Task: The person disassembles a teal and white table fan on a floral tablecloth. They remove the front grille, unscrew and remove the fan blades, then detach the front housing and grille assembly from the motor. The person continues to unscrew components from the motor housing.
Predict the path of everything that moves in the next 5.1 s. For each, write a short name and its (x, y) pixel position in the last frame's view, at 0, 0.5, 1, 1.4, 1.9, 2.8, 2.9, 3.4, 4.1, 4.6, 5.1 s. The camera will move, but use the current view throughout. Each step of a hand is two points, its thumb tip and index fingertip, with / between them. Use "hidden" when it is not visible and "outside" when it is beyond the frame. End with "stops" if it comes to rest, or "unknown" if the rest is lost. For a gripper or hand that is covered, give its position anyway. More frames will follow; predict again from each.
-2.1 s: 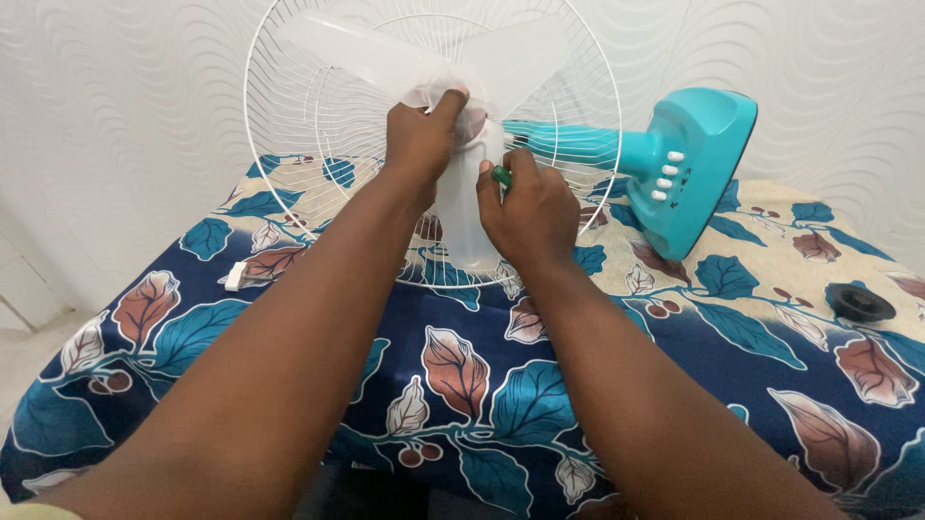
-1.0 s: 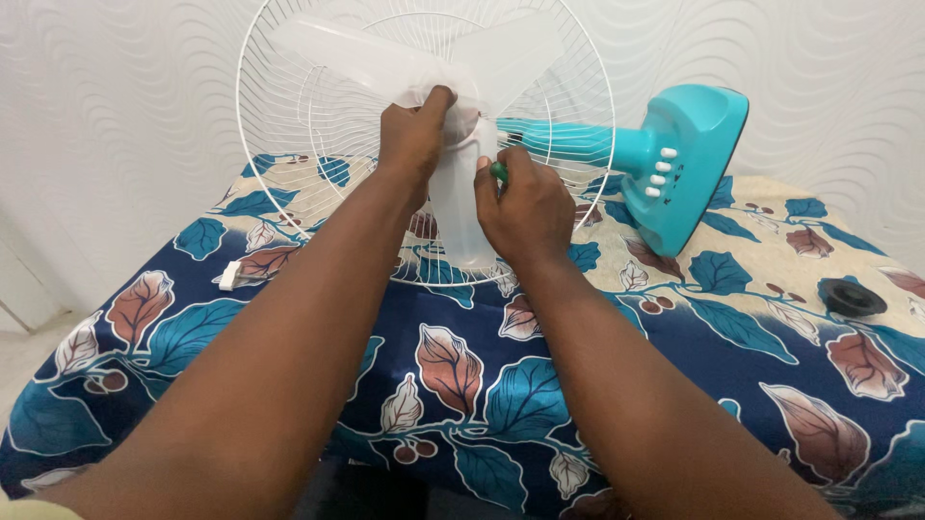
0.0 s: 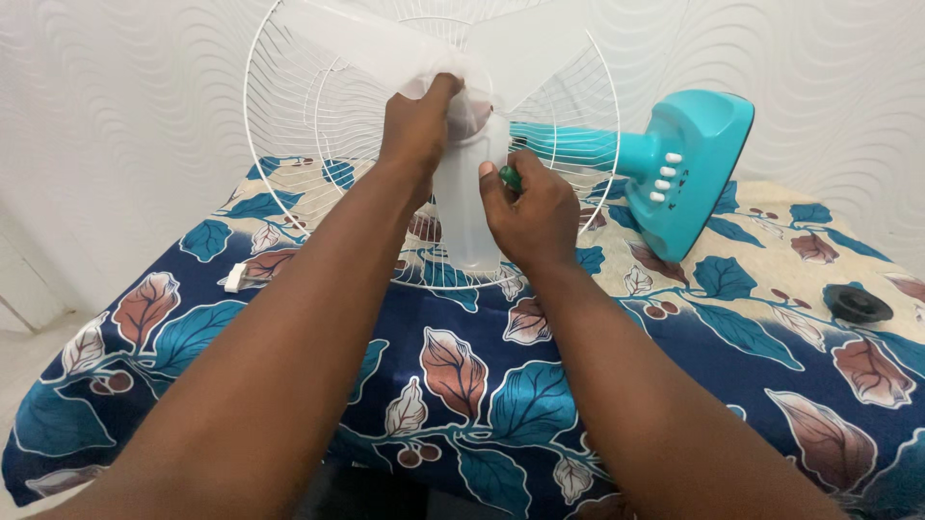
translucent three-blade fan propeller: (460, 92) (481, 80) (630, 68) (755, 87) (849, 158) (856, 252) (860, 253) (855, 259) (852, 269) (857, 274) (818, 271)
green-handled screwdriver: (509, 176) (535, 150) (671, 126) (776, 149) (884, 196) (886, 251) (894, 252) (890, 256) (918, 278) (922, 247) outside
left hand: (455, 79)/(468, 93) (460, 60)/(489, 72) (574, 84)/(580, 93) (677, 134)/(678, 154) (738, 220)/(721, 250) (773, 293)/(734, 286) (782, 301)/(735, 282) (783, 306)/(723, 271) (754, 306)/(708, 297) (760, 315)/(724, 293) (667, 213)/(653, 222)
right hand: (484, 167)/(502, 175) (497, 140)/(514, 168) (637, 108)/(623, 131) (747, 130)/(729, 160) (840, 183)/(818, 199) (852, 249)/(857, 268) (856, 253)/(863, 271) (845, 269)/(844, 272) (858, 298)/(874, 308) (887, 298)/outside (899, 206)/(902, 214)

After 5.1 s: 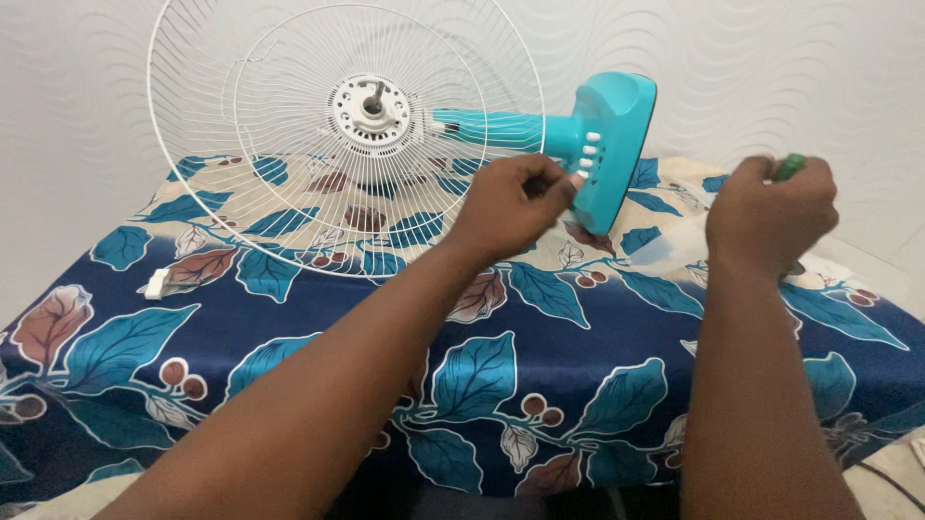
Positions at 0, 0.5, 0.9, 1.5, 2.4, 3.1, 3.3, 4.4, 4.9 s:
green-handled screwdriver: (788, 168) (455, 148) (418, 162) stops
left hand: (574, 183)/(564, 193) (384, 131)/(354, 88) (381, 130)/(365, 87) (391, 114)/(361, 85) (364, 133)/(351, 85) (352, 135)/(350, 86) (349, 133)/(348, 87) (375, 131)/(341, 94) (386, 124)/(342, 108)
right hand: (766, 166)/(770, 173) (440, 142)/(447, 145) (409, 160)/(412, 145) (408, 165)/(413, 148) stops

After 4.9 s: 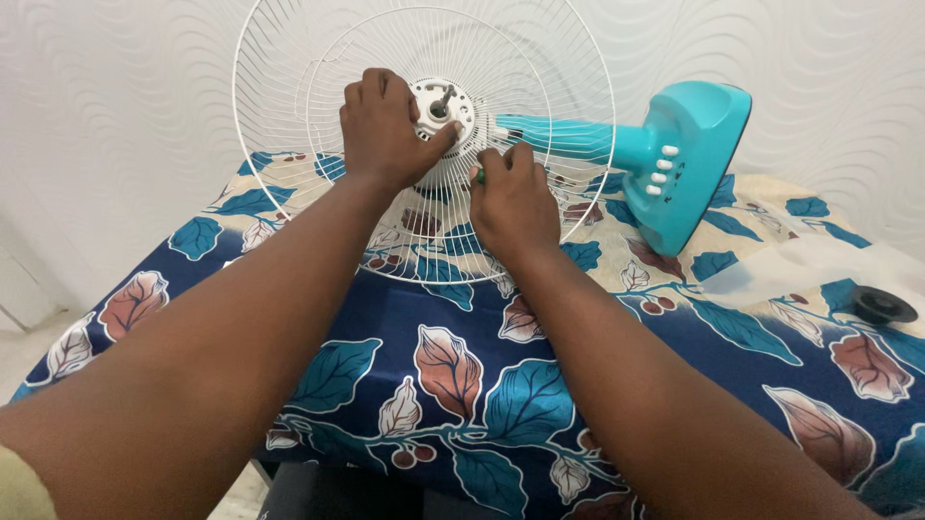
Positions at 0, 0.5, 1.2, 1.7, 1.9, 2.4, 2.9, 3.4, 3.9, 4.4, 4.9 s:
left hand: (451, 131)/(408, 113) (441, 141)/(438, 91) (409, 126)/(442, 87) (426, 138)/(426, 92) (441, 140)/(414, 102) (456, 128)/(414, 133) (422, 132)/(415, 99) (443, 137)/(412, 99) (452, 135)/(411, 132) (437, 140)/(418, 96) (450, 145)/(419, 124)

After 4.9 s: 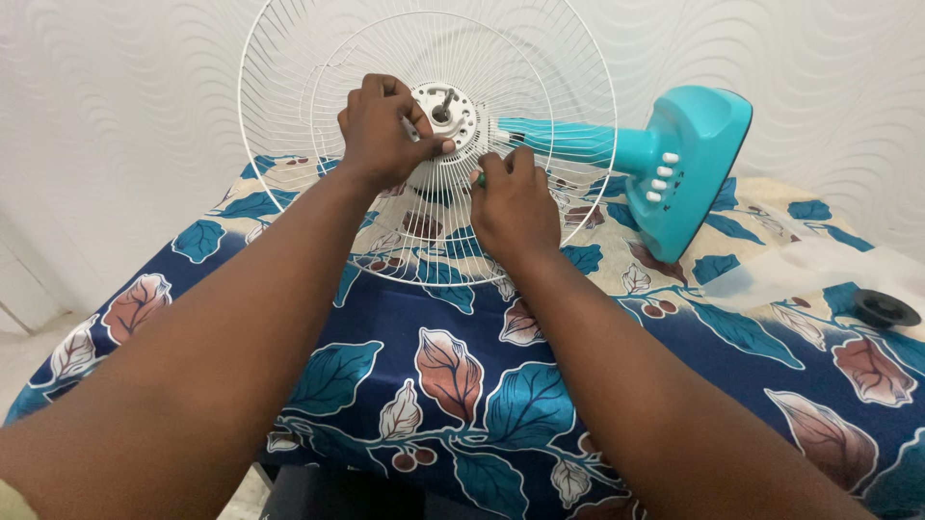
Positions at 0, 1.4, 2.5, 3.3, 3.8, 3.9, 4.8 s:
left hand: (452, 150)/(422, 129) (454, 153)/(427, 94) (453, 151)/(423, 97) (452, 152)/(418, 127) (453, 152)/(420, 123) (453, 152)/(419, 126) (454, 151)/(419, 96)

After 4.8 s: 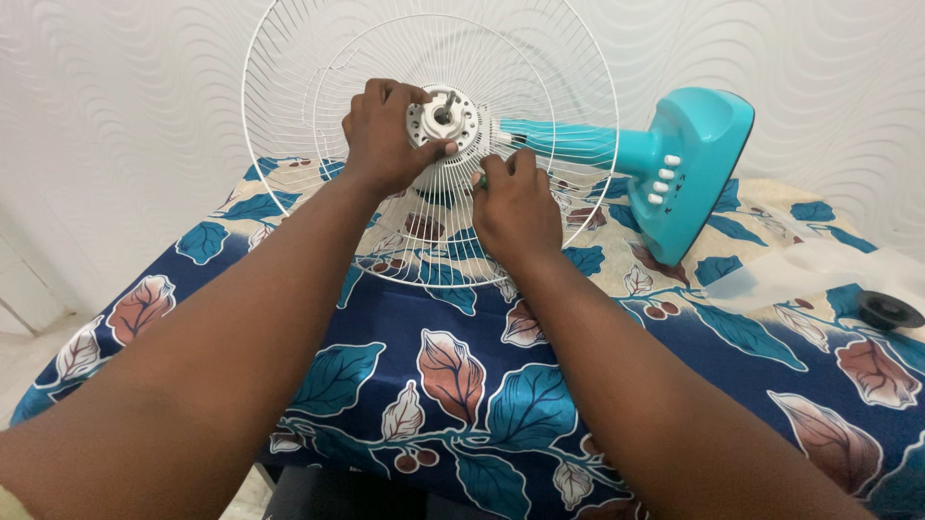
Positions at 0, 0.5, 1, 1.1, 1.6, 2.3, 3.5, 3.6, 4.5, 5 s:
left hand: (456, 152)/(421, 97) (456, 150)/(417, 111) (448, 149)/(416, 102) (449, 150)/(412, 114) (451, 147)/(418, 99) (449, 149)/(413, 109) (451, 150)/(410, 113) (451, 149)/(412, 102) stops
right hand: (477, 184)/(485, 168) (472, 183)/(479, 162) (462, 183)/(465, 122) (460, 181)/(467, 115) (464, 183)/(466, 124) (463, 186)/(467, 124) (462, 184)/(470, 125) stops

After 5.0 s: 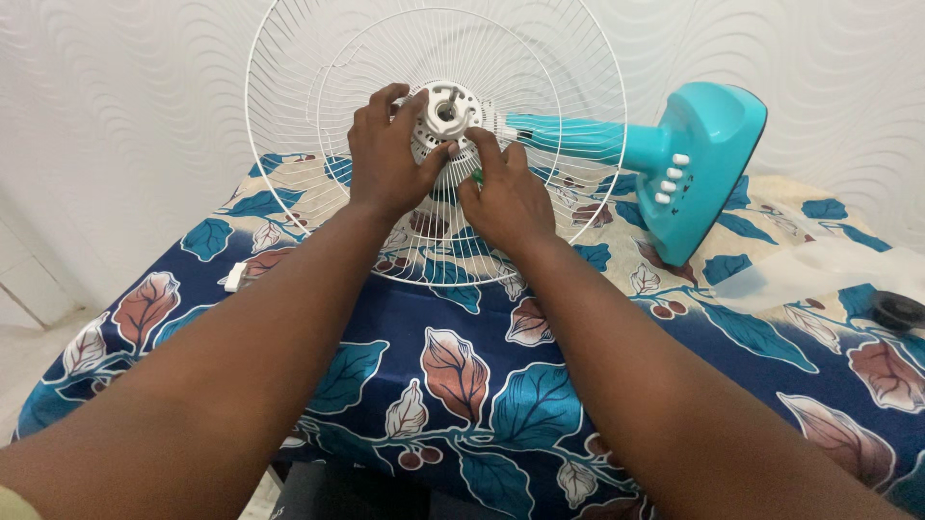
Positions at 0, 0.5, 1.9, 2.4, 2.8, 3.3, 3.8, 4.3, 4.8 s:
left hand: (455, 148)/(418, 102) (455, 148)/(420, 107) (453, 146)/(419, 117) (459, 142)/(425, 94) (450, 133)/(429, 89) (453, 129)/(433, 81) (444, 123)/(431, 79) (442, 119)/(436, 79) (433, 125)/(430, 89)
right hand: (468, 183)/(474, 127) (467, 183)/(475, 130) (469, 184)/(476, 115) (469, 183)/(473, 117) (469, 182)/(474, 117) (471, 179)/(479, 112) (476, 172)/(491, 125) (478, 168)/(486, 140) (471, 173)/(488, 142)

